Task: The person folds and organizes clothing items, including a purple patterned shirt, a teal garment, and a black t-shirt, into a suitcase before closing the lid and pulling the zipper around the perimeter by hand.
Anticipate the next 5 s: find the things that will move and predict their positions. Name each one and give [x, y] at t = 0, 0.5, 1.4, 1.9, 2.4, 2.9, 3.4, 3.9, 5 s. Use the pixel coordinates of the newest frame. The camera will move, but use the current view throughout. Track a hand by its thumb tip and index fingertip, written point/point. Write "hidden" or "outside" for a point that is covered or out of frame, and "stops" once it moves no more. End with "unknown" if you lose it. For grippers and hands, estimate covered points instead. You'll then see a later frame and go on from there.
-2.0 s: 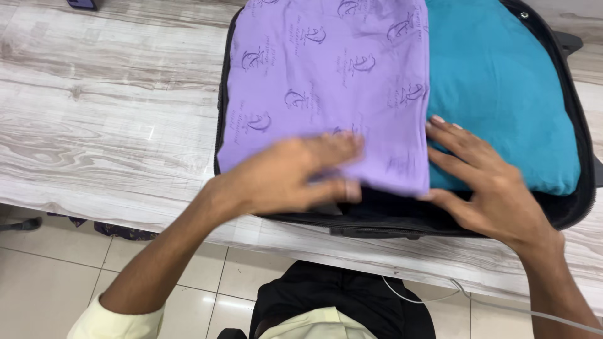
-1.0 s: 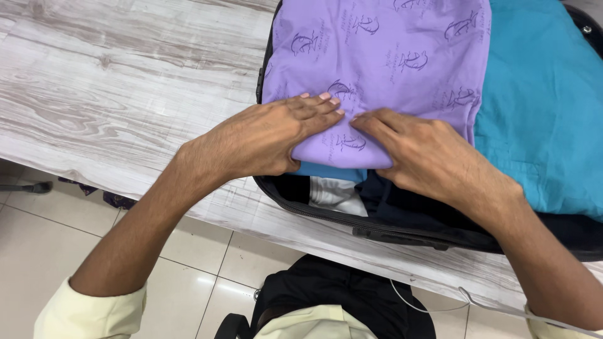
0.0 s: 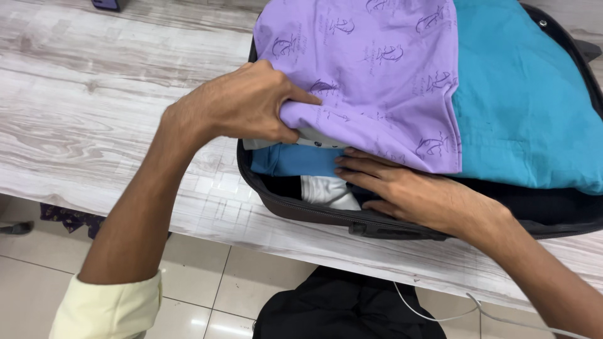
purple patterned shirt: [366, 68] [363, 79] [378, 52] [374, 49] [372, 57] [369, 64] [368, 68] [353, 80] [365, 82]
teal garment: [526, 99] [526, 99] [526, 99] [526, 99] [526, 99] [526, 99] [526, 99] [526, 99] [522, 112]
light grey jeans: hidden hidden [355, 116] [351, 119] [348, 121] [344, 125] [343, 126] hidden hidden
left hand: [290, 139]/[318, 100] [337, 136]/[390, 120] [333, 125]/[363, 107] [333, 131]/[362, 110] [326, 129]/[364, 107] [330, 132]/[364, 112] [328, 135]/[362, 114] [328, 168]/[378, 115] [463, 213]/[511, 158]
right hand: [371, 208]/[344, 169] [383, 199]/[371, 178] [376, 169]/[370, 151] [351, 179]/[356, 169] [342, 175]/[324, 144] [307, 175]/[284, 152] [297, 187]/[276, 167] [353, 211]/[322, 203] outside/[583, 149]

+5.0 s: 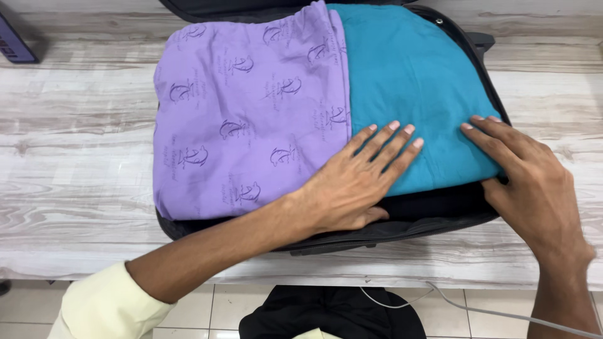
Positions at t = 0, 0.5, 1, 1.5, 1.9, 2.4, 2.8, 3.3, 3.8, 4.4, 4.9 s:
purple patterned shirt: [253, 113] [253, 113] [253, 113] [253, 113] [253, 113] [245, 118] [240, 119] [241, 124] [237, 123] [252, 110] [244, 113]
teal garment: [419, 99] [435, 74] [421, 99] [404, 100] [399, 93] [402, 94] [402, 94] [402, 94] [402, 94] [433, 75] [400, 86]
left hand: [384, 204]/[412, 146] [392, 124]/[414, 106] [395, 200]/[403, 171] [417, 170]/[426, 113] [423, 165]/[430, 122] [304, 5]/outside [268, 71]/outside [247, 94]/[260, 89] [247, 68]/[274, 59] [333, 62]/[327, 35] [329, 58]/[323, 26]
right hand: [495, 174]/[466, 128] [519, 128]/[527, 94] [522, 176]/[493, 145] [470, 138]/[480, 107] [467, 139]/[477, 103] [409, 66]/[404, 56] [296, 76]/[288, 38] [320, 51]/[324, 26] [331, 79]/[341, 34] [443, 16]/[428, 7] outside

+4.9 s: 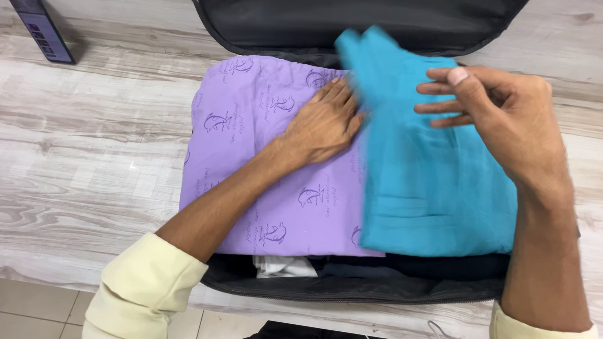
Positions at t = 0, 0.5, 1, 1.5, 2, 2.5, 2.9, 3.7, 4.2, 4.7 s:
purple patterned shirt: [278, 158] [271, 161] [264, 161] [266, 159] [270, 160] [271, 164] [270, 162] [272, 159] [274, 155] [270, 163]
left hand: [368, 114]/[366, 81] [360, 113]/[361, 94] [291, 106]/[297, 70] [281, 83]/[286, 62] [272, 105]/[226, 66] [263, 94]/[227, 81] [273, 142]/[219, 102] [226, 220]/[213, 182] [192, 230]/[216, 188] [251, 77]/[239, 53]
right hand: [456, 74]/[442, 70] [348, 138]/[350, 92] [347, 141]/[344, 101] [346, 139]/[342, 100] stops

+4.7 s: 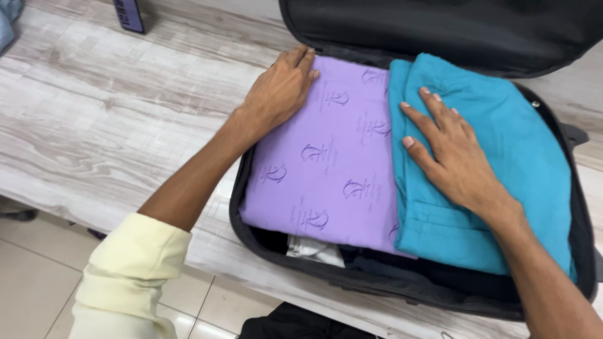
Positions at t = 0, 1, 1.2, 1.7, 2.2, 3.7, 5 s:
teal garment: [481, 168] [481, 168] [481, 168] [481, 168] [476, 171] [459, 186] [455, 184]
left hand: [316, 73]/[307, 49] [311, 83]/[296, 63] [314, 77]/[296, 59] [314, 83]/[300, 59] [402, 86]/[419, 55] [409, 88]/[407, 84] [410, 87]/[407, 80]
right hand: [408, 143]/[406, 107] [406, 141]/[404, 106] [407, 141]/[405, 107] [407, 141]/[405, 105] [487, 112]/[498, 88] [514, 121]/[517, 127] [510, 116]/[513, 137]

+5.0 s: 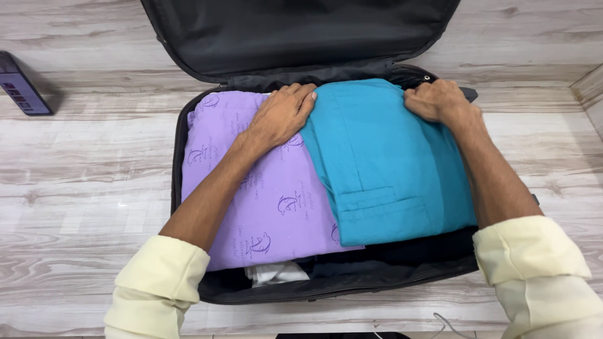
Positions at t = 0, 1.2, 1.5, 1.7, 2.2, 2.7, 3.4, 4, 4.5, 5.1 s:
teal garment: [388, 162] [385, 162] [390, 159] [385, 161] [387, 163] [401, 160] [389, 157] stops
left hand: [313, 94]/[312, 87] [313, 94]/[312, 88] [312, 96]/[310, 92] [312, 94]/[309, 94] [311, 96]/[309, 98] [309, 91]/[309, 93] [307, 89]/[305, 96] [305, 90]/[304, 93] [278, 122]/[267, 88] [254, 243]/[206, 205]
right hand: [411, 90]/[421, 106] [413, 91]/[420, 94] [411, 90]/[412, 87] [392, 82]/[388, 76] [368, 90]/[375, 97] [320, 130]/[320, 95] [394, 91]/[399, 86] [422, 117]/[421, 98] [437, 194]/[461, 163] [326, 250]/[319, 195]

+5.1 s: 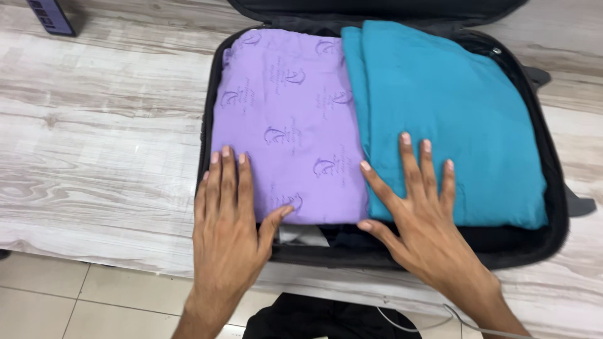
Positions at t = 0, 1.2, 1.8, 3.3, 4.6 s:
teal garment: [445, 130] [445, 130] [445, 130] [461, 131] [458, 140]
left hand: [286, 205]/[240, 156] [266, 203]/[222, 169] [262, 207]/[221, 168] [346, 103]/[333, 65] [387, 65]/[385, 24]
right hand: [361, 227]/[364, 166] [480, 190]/[507, 156] [474, 185]/[506, 156] [439, 171]/[443, 145] [434, 179]/[418, 141]

